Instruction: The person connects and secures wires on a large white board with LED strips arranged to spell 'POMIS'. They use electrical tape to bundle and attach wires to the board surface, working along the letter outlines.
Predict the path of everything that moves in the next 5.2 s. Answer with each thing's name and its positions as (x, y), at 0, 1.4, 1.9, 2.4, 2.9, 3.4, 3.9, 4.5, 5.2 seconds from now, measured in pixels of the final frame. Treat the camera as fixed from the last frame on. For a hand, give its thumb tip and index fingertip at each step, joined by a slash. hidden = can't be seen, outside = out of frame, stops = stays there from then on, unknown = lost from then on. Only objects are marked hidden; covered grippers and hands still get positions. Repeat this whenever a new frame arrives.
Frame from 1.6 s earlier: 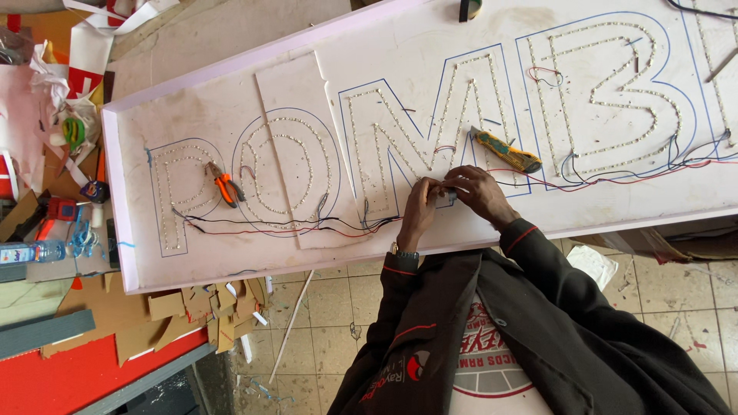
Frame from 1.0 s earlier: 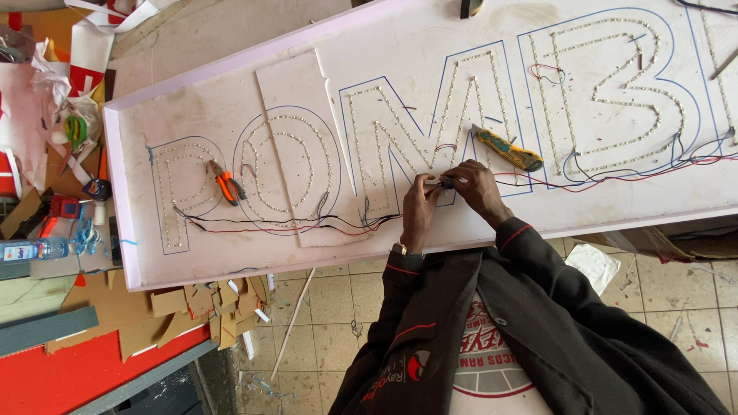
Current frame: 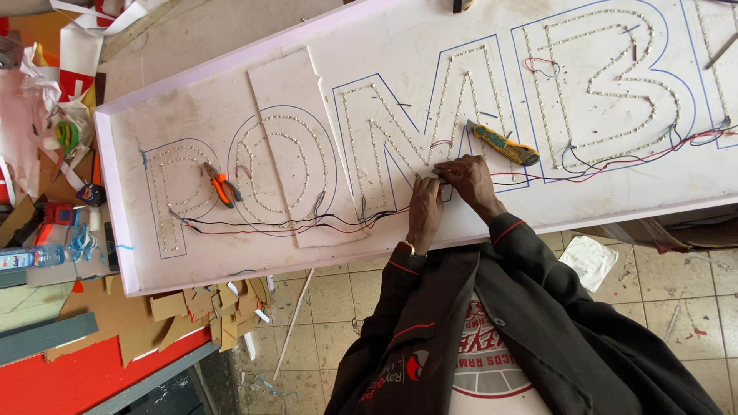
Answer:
right hand: (437, 171)/(435, 166) (444, 177)/(445, 176) (447, 166)/(449, 168) (460, 154)/(465, 155) (448, 175)/(447, 170) (444, 192)/(447, 181) (440, 184)/(443, 176) (439, 180)/(441, 176) (440, 172)/(446, 170)

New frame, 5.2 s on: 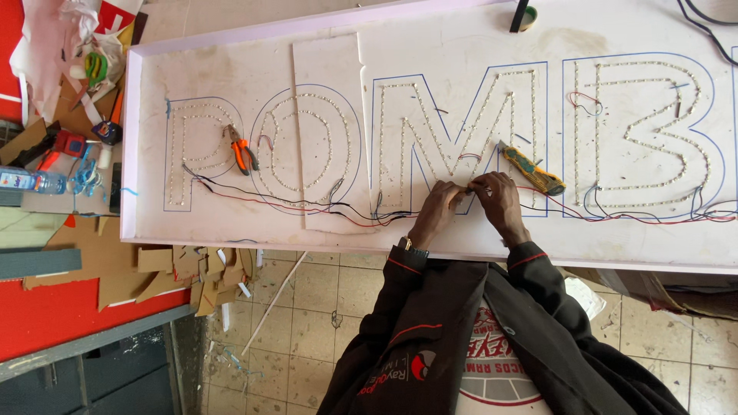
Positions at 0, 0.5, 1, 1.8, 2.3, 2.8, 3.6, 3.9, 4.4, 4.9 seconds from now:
right hand: (467, 185)/(473, 184) (466, 184)/(473, 185) (465, 183)/(470, 182) (475, 199)/(473, 191) (476, 192)/(479, 194) (473, 188)/(476, 191) (474, 191)/(475, 184) (477, 203)/(473, 195) (470, 200)/(469, 197) (474, 197)/(473, 189)

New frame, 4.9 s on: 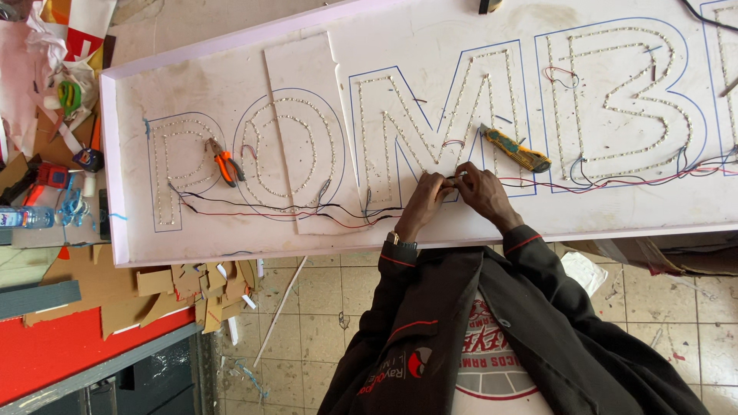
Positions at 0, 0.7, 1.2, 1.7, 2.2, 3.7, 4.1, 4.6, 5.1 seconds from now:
short strip of black tape: (451, 182) (453, 185) (454, 182) (451, 184) (435, 189) (452, 188) stops
left hand: (456, 190)/(451, 186) (455, 188)/(453, 189) (454, 188)/(456, 185) (450, 192)/(453, 193) (429, 196)/(434, 185) (586, 198)/(587, 187) (621, 186)/(624, 159) outside outside
right hand: (459, 182)/(457, 174) (458, 193)/(459, 192) (456, 193)/(460, 185) (460, 195)/(459, 193) (497, 184)/(496, 179) (598, 200)/(591, 200) (623, 195)/(606, 183) outside outside

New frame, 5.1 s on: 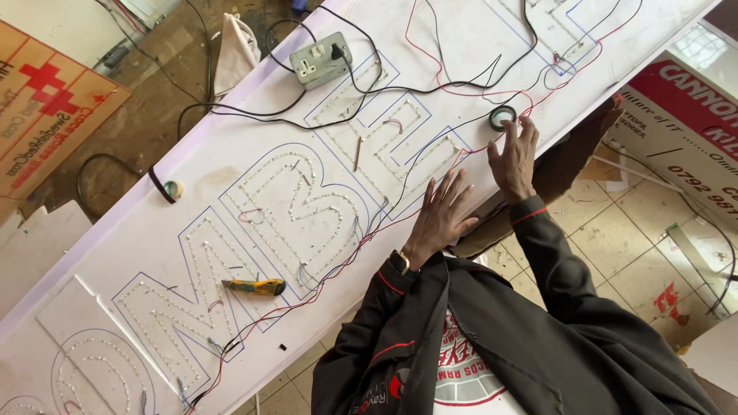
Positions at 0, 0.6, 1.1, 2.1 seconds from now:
black electrical tape roll: (503, 118) (484, 158) (430, 194) (298, 309)
left hand: (480, 220)/(473, 185) (475, 166)/(470, 152) (427, 193)/(434, 181) (270, 326)/(275, 315)
right hand: (491, 144)/(503, 123) (479, 173)/(488, 148) (433, 211)/(435, 198) (283, 320)/(280, 312)

